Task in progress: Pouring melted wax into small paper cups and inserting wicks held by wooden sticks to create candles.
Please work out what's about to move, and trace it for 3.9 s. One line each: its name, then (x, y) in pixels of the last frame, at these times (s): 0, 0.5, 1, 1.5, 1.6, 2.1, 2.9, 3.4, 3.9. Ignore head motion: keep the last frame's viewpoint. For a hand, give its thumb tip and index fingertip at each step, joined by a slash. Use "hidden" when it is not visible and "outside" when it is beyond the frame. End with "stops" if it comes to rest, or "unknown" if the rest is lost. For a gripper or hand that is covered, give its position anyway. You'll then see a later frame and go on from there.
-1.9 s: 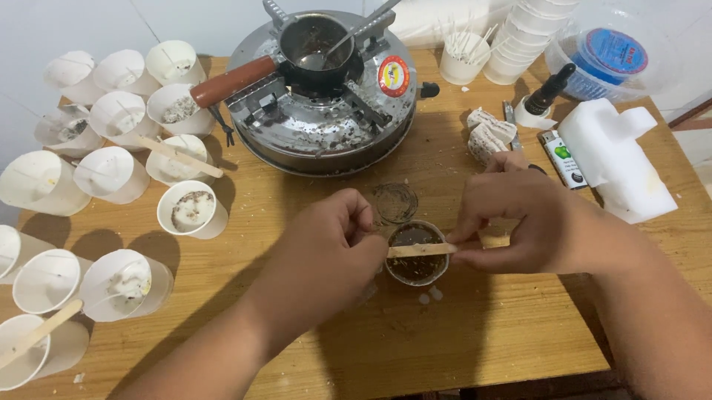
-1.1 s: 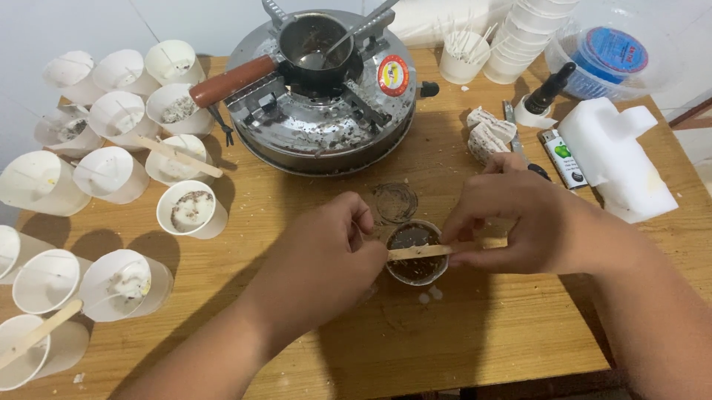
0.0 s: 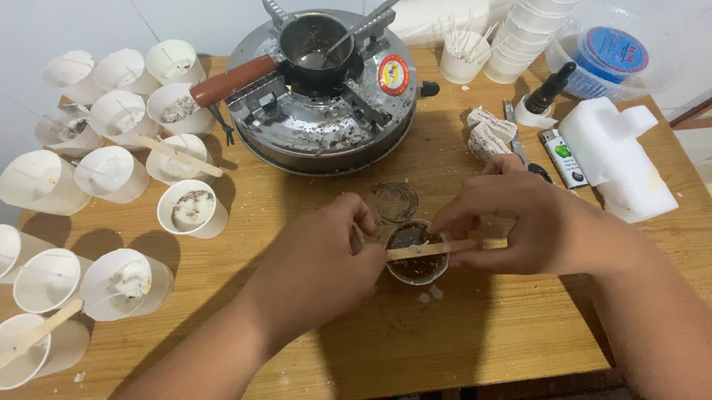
paper cup of dark wax: (417, 253) (417, 253) (417, 253) (417, 253) (418, 254) (419, 255) (418, 249) (399, 231) (331, 235)
wooden wick-holder stick: (425, 250) (425, 250) (423, 250) (425, 251) (425, 251) (426, 251) (422, 246) (405, 226) (336, 230)
left hand: (370, 252)/(369, 249) (360, 236)/(358, 233) (419, 284)/(404, 209) (433, 303)/(425, 200) (433, 301)/(428, 201) (431, 298)/(432, 203) (433, 297)/(429, 194) (409, 269)/(412, 175) (356, 286)/(337, 173)
right hand: (453, 265)/(436, 239) (454, 274)/(439, 235) (452, 264)/(441, 240) (489, 153)/(479, 163) (496, 138)/(489, 155) (488, 146)/(480, 155) (483, 146)/(476, 157) (485, 148)/(480, 158) (480, 152)/(472, 161)

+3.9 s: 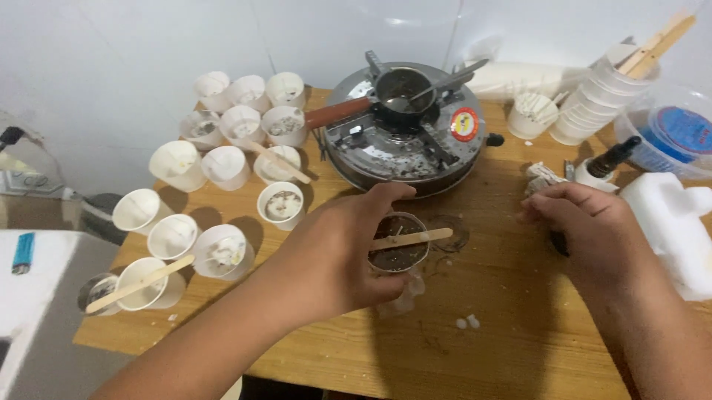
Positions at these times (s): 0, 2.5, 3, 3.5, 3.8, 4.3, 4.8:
paper cup of dark wax: (397, 243) (181, 187) (195, 182) (203, 192) (205, 196) (208, 202) (206, 212)
wooden wick-holder stick: (403, 240) (187, 178) (201, 175) (210, 185) (210, 189) (213, 196) (213, 206)
paper cup of lumpy white wax: (224, 251) (224, 251) (224, 251) (224, 251) (224, 251) (218, 262) (212, 271)
left hand: (410, 289)/(412, 196) (192, 223)/(173, 144) (205, 211)/(197, 147) (211, 221)/(212, 157) (209, 224)/(215, 162) (212, 232)/(218, 166) (213, 243)/(218, 182)

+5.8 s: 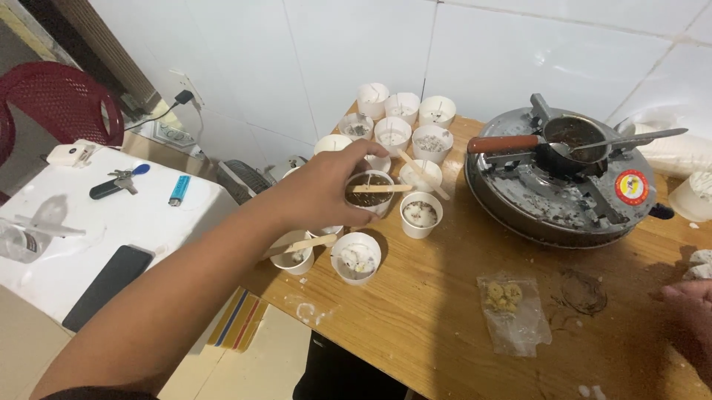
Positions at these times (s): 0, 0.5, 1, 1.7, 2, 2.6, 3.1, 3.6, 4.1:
left hand: (373, 221)/(385, 160) (370, 219)/(386, 157) (366, 219)/(392, 161) (360, 216)/(395, 167) (361, 218)/(399, 170) (363, 219)/(400, 175) (378, 219)/(386, 185) stops

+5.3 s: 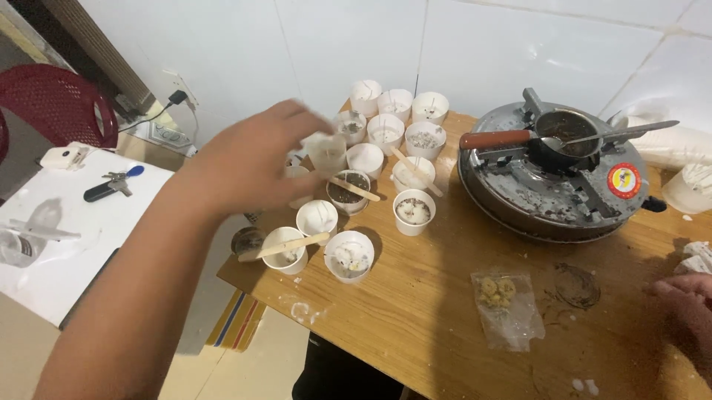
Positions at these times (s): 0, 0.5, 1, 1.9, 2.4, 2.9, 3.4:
small plastic bag of dried flowers: (506, 309) (506, 309) (506, 309) (506, 309) (506, 309) (506, 309) (526, 326)
left hand: (323, 175)/(331, 139) (267, 263)/(271, 230) (290, 272)/(295, 242) (498, 346)/(495, 327) (519, 146)/(495, 150) (557, 222)/(556, 201) (524, 312)/(548, 314)
right hand: (660, 286)/(652, 294) (648, 279)/(645, 286) (648, 281)/(644, 291) (653, 284)/(649, 291) (670, 284)/(670, 298) (675, 294)/(670, 290) (565, 333)/(563, 345)

